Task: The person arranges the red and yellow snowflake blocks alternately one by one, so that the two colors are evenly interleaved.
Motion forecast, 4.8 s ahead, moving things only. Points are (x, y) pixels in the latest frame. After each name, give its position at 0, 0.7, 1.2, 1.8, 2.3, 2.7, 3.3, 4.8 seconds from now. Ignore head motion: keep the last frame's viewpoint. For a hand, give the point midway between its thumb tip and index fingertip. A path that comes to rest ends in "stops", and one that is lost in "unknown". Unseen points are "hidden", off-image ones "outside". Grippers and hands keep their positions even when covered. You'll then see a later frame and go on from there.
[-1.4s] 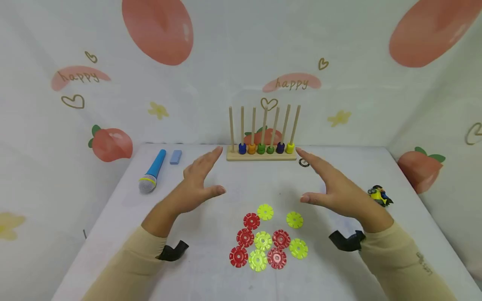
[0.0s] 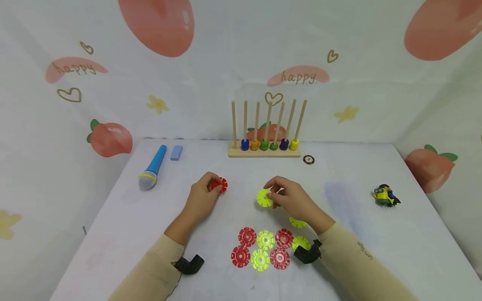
yellow snowflake block: (265, 198) (242, 187) (236, 186) stops
red snowflake block: (284, 238) (284, 238) (284, 238) (284, 238) (284, 238) (284, 238) (284, 238) (257, 190)
left hand: (219, 185) (217, 196) (219, 197) (220, 198) (220, 199) (225, 200) (235, 205) unknown
right hand: (264, 194) (245, 205) (236, 203) (232, 203) (228, 204) (252, 183) (286, 235) (258, 197)

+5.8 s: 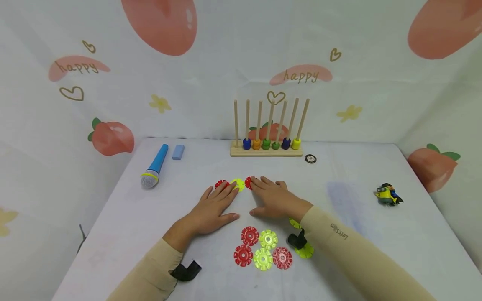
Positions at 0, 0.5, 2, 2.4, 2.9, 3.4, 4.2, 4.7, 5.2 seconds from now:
yellow snowflake block: (297, 222) (297, 222) (288, 200) (273, 186) (269, 183) stops
red snowflake block: (282, 258) (282, 258) (282, 258) (282, 258) (282, 258) (282, 258) (282, 258) (282, 257) (286, 248)
right hand: (248, 199) (250, 189) (291, 196) (279, 186) (267, 199) (262, 197) (272, 202) (283, 265) (287, 245)

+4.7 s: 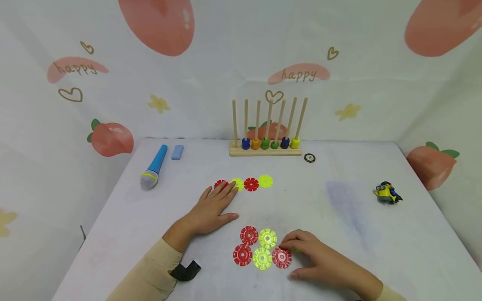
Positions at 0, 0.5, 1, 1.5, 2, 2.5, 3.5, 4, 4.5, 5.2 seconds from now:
red snowflake block: (282, 257) (285, 248) (291, 183) (284, 180) (279, 179) stops
yellow snowflake block: (297, 242) (297, 242) (297, 242) (297, 242) (297, 242) (297, 242) (301, 198) (296, 177) stops
right hand: (282, 264) (285, 244) (295, 181) (280, 194) (275, 193) (287, 198) (302, 196) (298, 187) (292, 189) (291, 191)

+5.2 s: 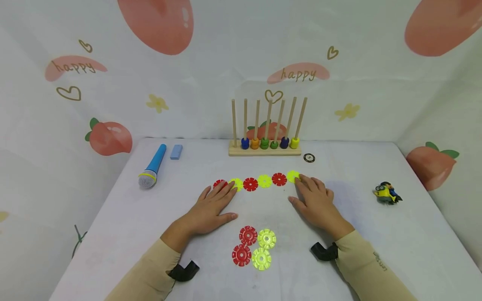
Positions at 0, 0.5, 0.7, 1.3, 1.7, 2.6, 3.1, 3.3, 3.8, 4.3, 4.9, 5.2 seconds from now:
red snowflake block: (248, 235) (248, 235) (248, 235) (248, 235) (251, 239) (262, 234) (305, 185) (314, 176) (309, 174) stops
right hand: (290, 191) (289, 191) (288, 191) (269, 201) (241, 244) (255, 236) (306, 182) (318, 177) (305, 186) (301, 190) (282, 192) (254, 231)

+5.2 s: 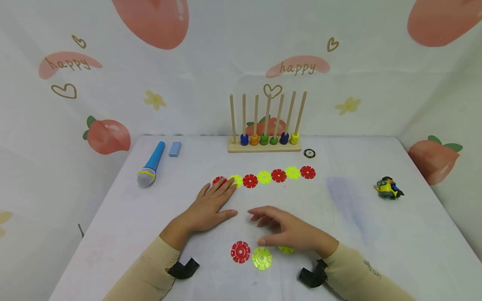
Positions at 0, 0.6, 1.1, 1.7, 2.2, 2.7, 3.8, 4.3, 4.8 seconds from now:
yellow snowflake block: (262, 258) (265, 259) (315, 179) (322, 171) stops
red snowflake block: (240, 252) (240, 252) (240, 252) (240, 252) (240, 252) (240, 252) (243, 254) (296, 187) (339, 172)
right hand: (253, 229) (261, 253) (318, 176) (320, 180) (318, 179) (315, 180) (237, 258) (293, 186) (343, 169)

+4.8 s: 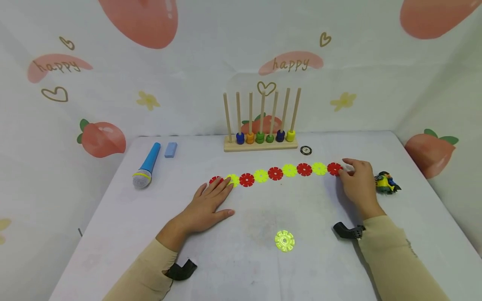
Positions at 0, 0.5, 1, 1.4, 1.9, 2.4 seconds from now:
yellow snowflake block: (284, 241) (284, 241) (284, 241) (284, 241) (284, 241) (303, 182)
right hand: (339, 166) (329, 175) (327, 177) (309, 174) (280, 238) (301, 181)

